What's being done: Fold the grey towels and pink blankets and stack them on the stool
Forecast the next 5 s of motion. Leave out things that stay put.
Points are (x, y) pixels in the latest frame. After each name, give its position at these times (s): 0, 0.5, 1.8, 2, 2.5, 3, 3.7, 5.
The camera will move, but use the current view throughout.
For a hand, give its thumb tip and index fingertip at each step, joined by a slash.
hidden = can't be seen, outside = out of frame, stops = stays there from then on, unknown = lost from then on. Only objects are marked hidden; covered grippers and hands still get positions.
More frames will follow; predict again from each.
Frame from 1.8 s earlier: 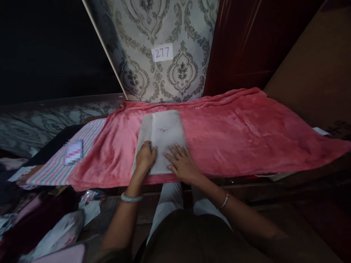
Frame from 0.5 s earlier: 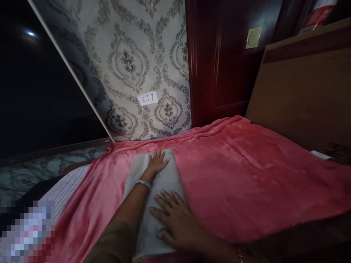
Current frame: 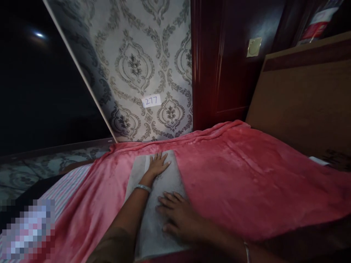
folded grey towel: (157, 196) (157, 196) (157, 196) (157, 196) (157, 196) (157, 196) (157, 196) (155, 212)
left hand: (168, 162)/(165, 155) (161, 170)/(157, 162) (160, 163)/(156, 157) (160, 163)/(155, 156) (164, 198)/(161, 181) (164, 199)/(162, 182) (177, 231)/(174, 205) outside/(174, 236)
right hand: (161, 228)/(154, 207) (162, 166)/(164, 158) (164, 166)/(166, 158) (164, 178)/(166, 166) (164, 210)/(163, 188) (168, 210)/(164, 191) (187, 215)/(189, 192) (181, 238)/(173, 215)

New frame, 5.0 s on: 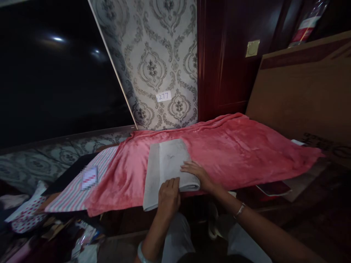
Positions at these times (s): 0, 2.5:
folded grey towel: (168, 169) outside
left hand: (174, 190)/(181, 179) outside

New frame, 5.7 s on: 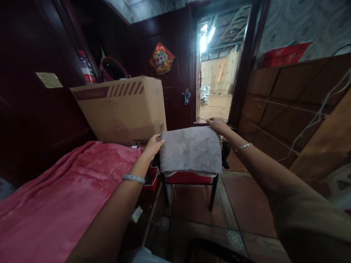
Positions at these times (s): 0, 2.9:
pink fleece blanket: (49, 205) outside
right hand: (205, 120)/(205, 121) outside

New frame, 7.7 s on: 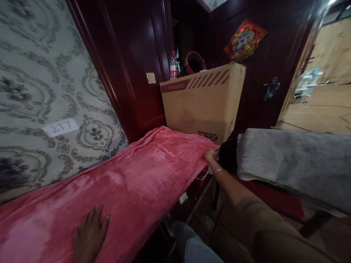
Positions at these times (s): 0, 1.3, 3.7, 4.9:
pink fleece blanket: (118, 194) (141, 191) (125, 196) (125, 191)
right hand: (204, 146)/(209, 142) (173, 170)/(174, 163) (134, 186)/(135, 180) unknown

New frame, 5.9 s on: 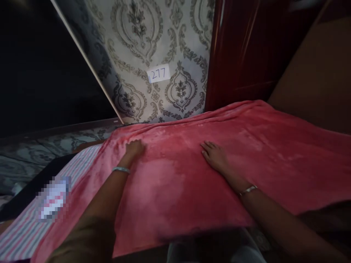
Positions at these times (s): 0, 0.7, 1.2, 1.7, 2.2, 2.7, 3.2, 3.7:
left hand: (146, 145)/(143, 142) (168, 158)/(167, 153) (140, 186)/(136, 175) (166, 185)/(163, 169) (176, 190)/(172, 177) (200, 235)/(200, 217) (192, 229)/(202, 221) (191, 245)/(201, 239)
right hand: (203, 150)/(201, 144) (256, 156)/(255, 147) (259, 157)/(258, 147) (233, 166)/(229, 155) (220, 180)/(216, 165) (233, 217)/(229, 194) (246, 218)/(236, 205) (275, 229)/(254, 218)

